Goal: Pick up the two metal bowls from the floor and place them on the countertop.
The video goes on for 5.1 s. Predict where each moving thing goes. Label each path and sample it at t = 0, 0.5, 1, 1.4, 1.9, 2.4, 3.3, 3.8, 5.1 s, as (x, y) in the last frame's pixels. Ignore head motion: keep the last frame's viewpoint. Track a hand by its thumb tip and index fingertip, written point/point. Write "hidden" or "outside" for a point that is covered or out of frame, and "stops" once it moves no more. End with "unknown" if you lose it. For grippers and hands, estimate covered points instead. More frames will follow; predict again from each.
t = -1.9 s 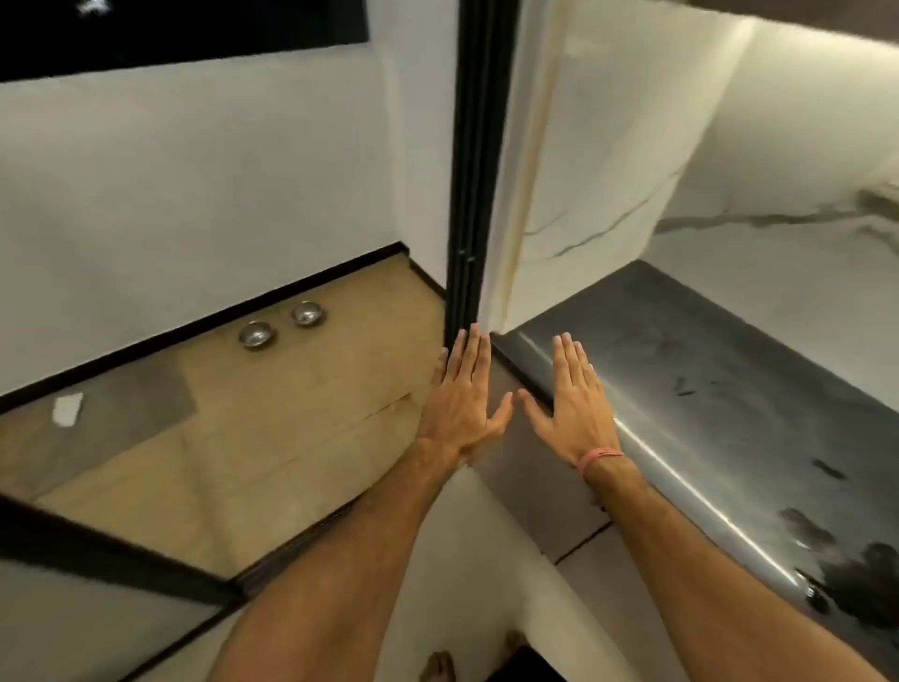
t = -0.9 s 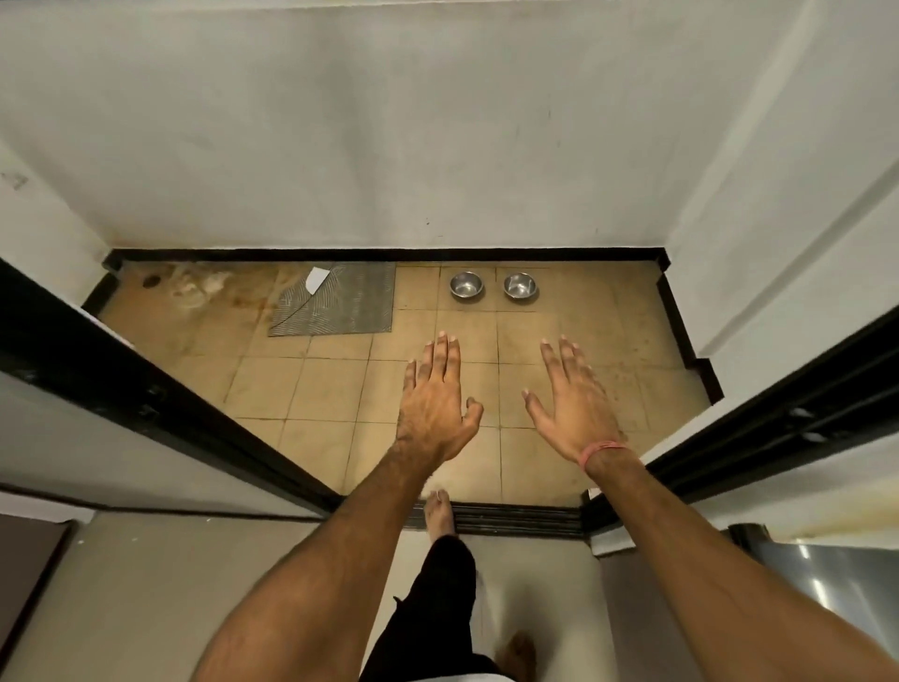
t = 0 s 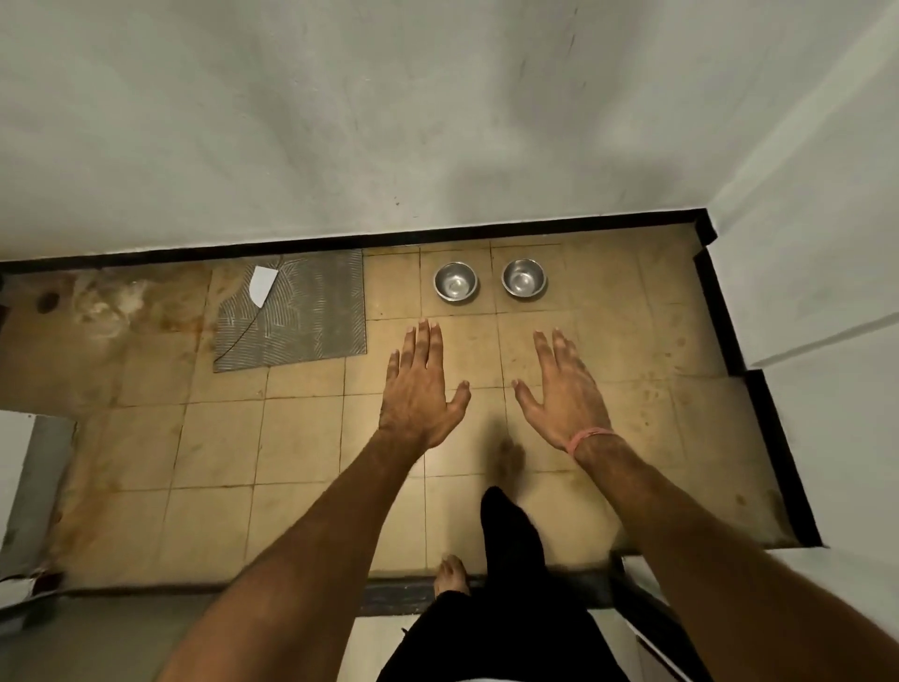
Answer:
round steel bowl: (455, 283) (455, 283) (455, 283) (455, 282) (459, 285) (483, 242) (630, 321) outside hidden
round steel bowl: (524, 278) (524, 278) (524, 278) (523, 278) (521, 267) (561, 233) (811, 451) outside hidden
left hand: (466, 379)/(428, 324) (476, 297)/(453, 273) (467, 296)/(452, 282) (452, 293)/(434, 281) (452, 297)/(437, 290) (466, 254)/(452, 243) (573, 326)/(572, 295) outside/(635, 647) outside
right hand: (519, 377)/(546, 327) (509, 289)/(520, 264) (508, 294)/(519, 280) (519, 298)/(522, 294) (530, 293)/(524, 287) (572, 269)/(558, 265) (754, 538)/(744, 482) outside unknown

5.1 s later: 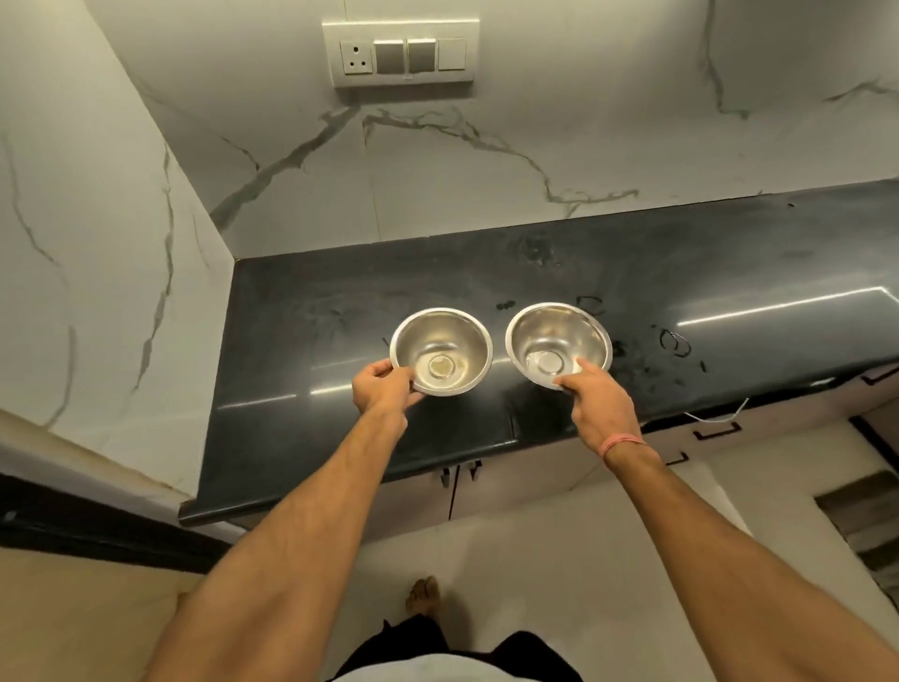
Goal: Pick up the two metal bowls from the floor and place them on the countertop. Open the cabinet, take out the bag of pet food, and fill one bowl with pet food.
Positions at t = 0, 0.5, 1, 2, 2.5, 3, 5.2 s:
round steel bowl: (441, 352) (465, 345) stops
round steel bowl: (559, 346) (537, 338) (534, 339) (525, 329) stops
left hand: (413, 380)/(399, 367) (446, 378)/(425, 369) (449, 377)/(429, 373) (433, 46)/outside outside outside outside
right hand: (575, 395)/(558, 385) (580, 365)/(563, 364) (559, 368)/(559, 355) (507, 21)/outside outside outside unknown

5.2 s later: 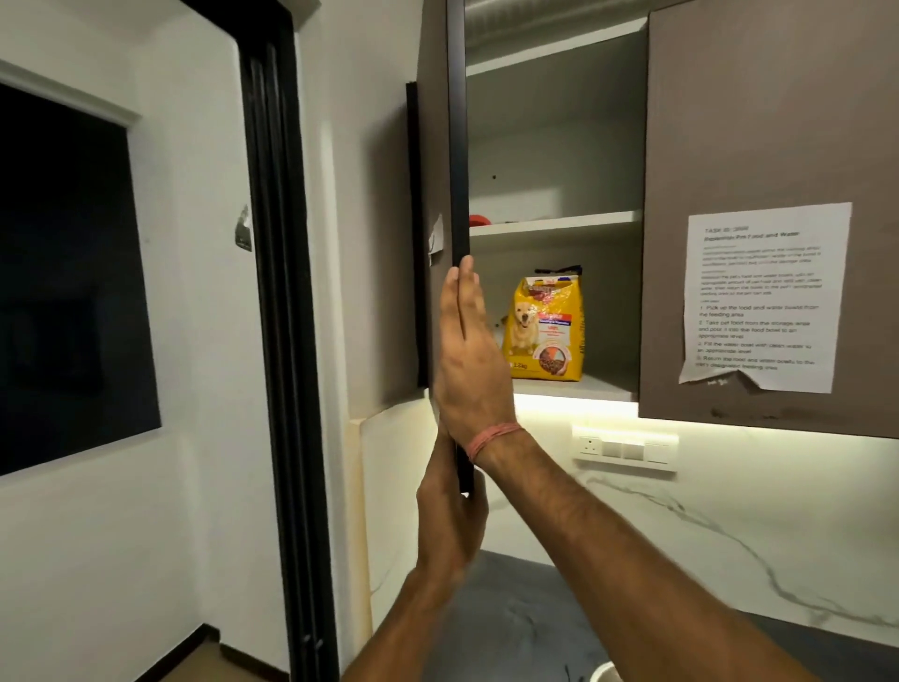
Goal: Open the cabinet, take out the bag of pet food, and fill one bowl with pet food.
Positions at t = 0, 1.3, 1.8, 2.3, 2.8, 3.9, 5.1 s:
brown cabinet door labeled WS 19: (441, 239) (353, 265) (374, 312) stops
yellow dog food bag: (545, 328) (545, 328) (545, 328) (544, 325) (544, 326) (523, 356) (515, 623)
left hand: (470, 473)/(463, 436) (331, 465)/(302, 446) (479, 474)/(450, 449) (540, 352)/(493, 334) (542, 366)/(527, 350) (530, 405)/(502, 390) (510, 673)/(497, 648)
right hand: (467, 351)/(455, 270) (275, 357)/(295, 295) (473, 374)/(494, 334) (549, 363)/(586, 330) (541, 369)/(568, 344) (535, 403)/(562, 369) outside/(545, 656)

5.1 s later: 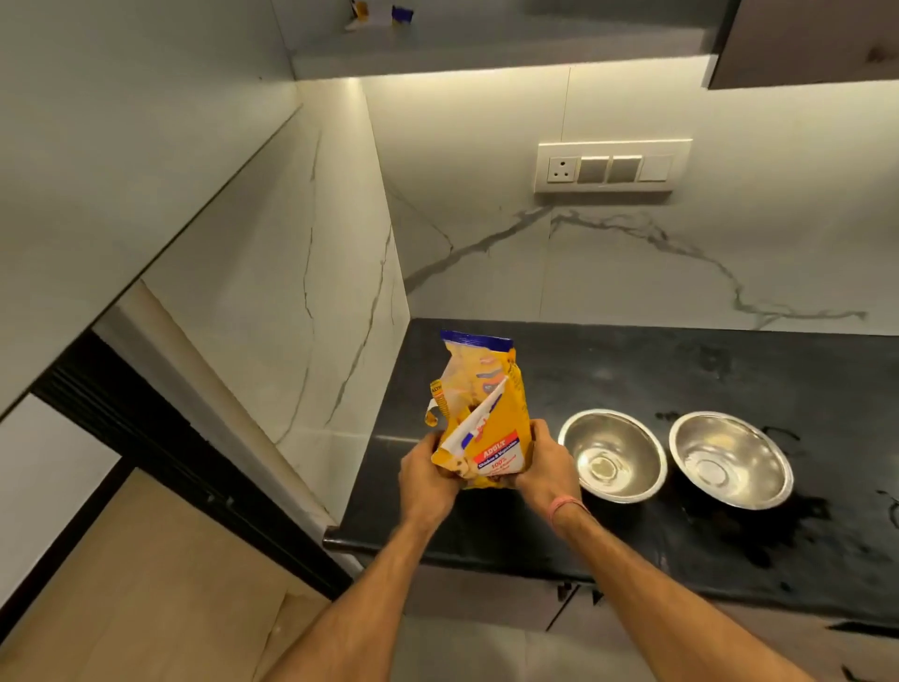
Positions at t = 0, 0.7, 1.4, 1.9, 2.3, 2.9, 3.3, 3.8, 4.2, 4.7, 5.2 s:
yellow dog food bag: (480, 413) (495, 435) (496, 460) (486, 447) (494, 445) (486, 450) (481, 456) (495, 460) stops
left hand: (480, 465)/(461, 442) (488, 474)/(455, 425) (498, 481)/(484, 478) (486, 493)/(482, 472) (481, 498)/(480, 465) (488, 519)/(494, 472) (484, 514)/(453, 473) (499, 499)/(480, 504) (494, 508)/(502, 480) (518, 499)/(503, 490) (495, 488)/(492, 474)
right hand: (491, 476)/(518, 438) (548, 418)/(555, 420) (531, 451)/(522, 442) (512, 388)/(514, 373) (534, 392)/(535, 405) (523, 461)/(526, 446) (526, 437)/(530, 447) (534, 456)/(530, 454) (528, 472)/(525, 466) (530, 463)/(529, 460) (528, 514)/(524, 520)

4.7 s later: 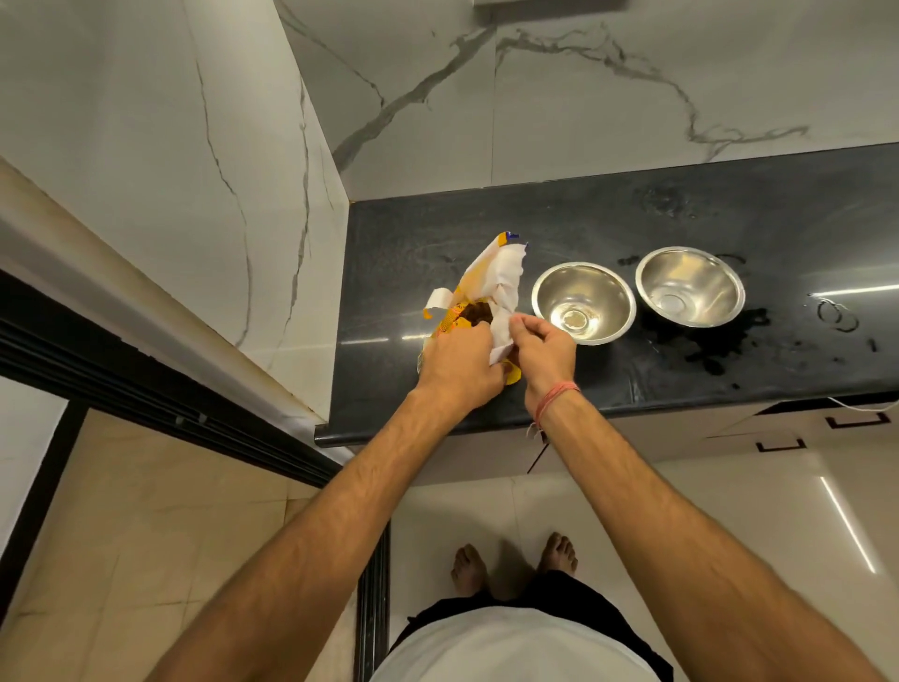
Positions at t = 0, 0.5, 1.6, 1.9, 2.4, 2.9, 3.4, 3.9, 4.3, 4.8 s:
yellow dog food bag: (482, 312) (482, 317) (708, 240) (716, 233) (690, 235) (686, 239) (684, 241) (678, 240) (677, 242) (671, 237)
left hand: (507, 356)/(490, 351) (482, 350)/(477, 339) (711, 226)/(711, 219) (704, 218)/(705, 208) (683, 218)/(673, 211) (665, 230)/(645, 224) (659, 231)/(640, 223) (647, 237)/(632, 226) (646, 240)/(631, 228) (639, 240)/(621, 228)
right hand: (512, 322)/(511, 319) (514, 372)/(510, 379) (699, 278)/(691, 267) (716, 255)/(708, 250) (693, 246)/(693, 243) (697, 242)/(700, 230) (699, 237)/(704, 222) (695, 234)/(703, 219) (697, 235)/(706, 219) (693, 226)/(703, 211)

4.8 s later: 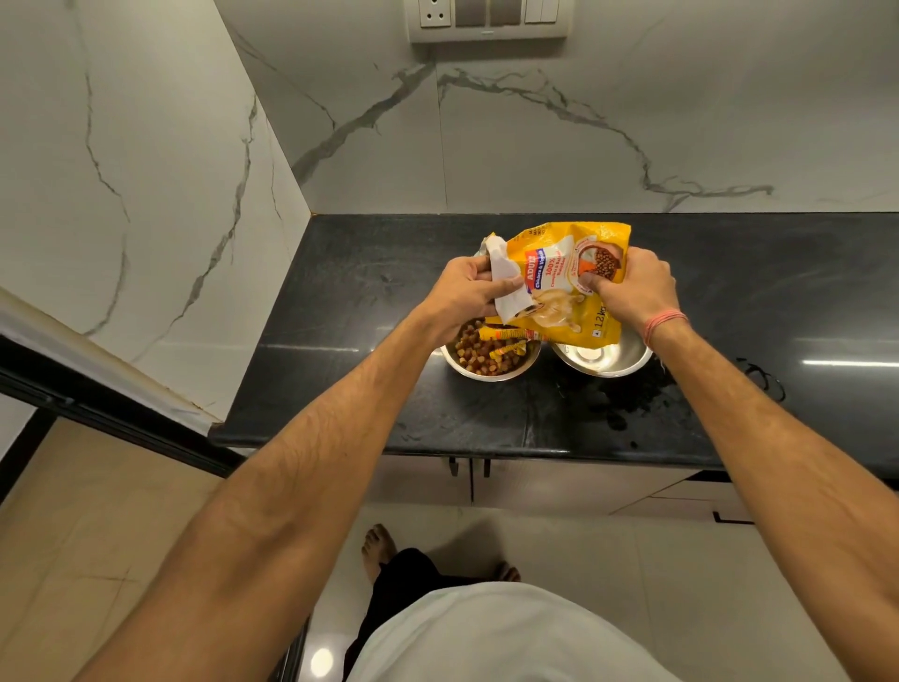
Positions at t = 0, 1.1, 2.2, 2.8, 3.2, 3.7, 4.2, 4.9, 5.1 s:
yellow dog food bag: (558, 281) (559, 262) (538, 260) (534, 269) (542, 262) (539, 269) (538, 270) (568, 260) (565, 255)
left hand: (516, 281)/(512, 267) (515, 261)/(511, 248) (495, 269)/(493, 259) (491, 274)/(490, 264) (501, 274)/(499, 262) (498, 283)/(496, 271) (497, 287)/(493, 277) (523, 253)/(526, 254) (521, 248)/(525, 248)
right hand: (578, 273)/(598, 260) (579, 254)/(598, 243) (559, 252)/(576, 237) (556, 261)/(568, 247) (565, 255)/(577, 240) (564, 264)/(579, 245) (561, 264)/(577, 246) (589, 253)/(601, 238) (587, 247)/(599, 232)

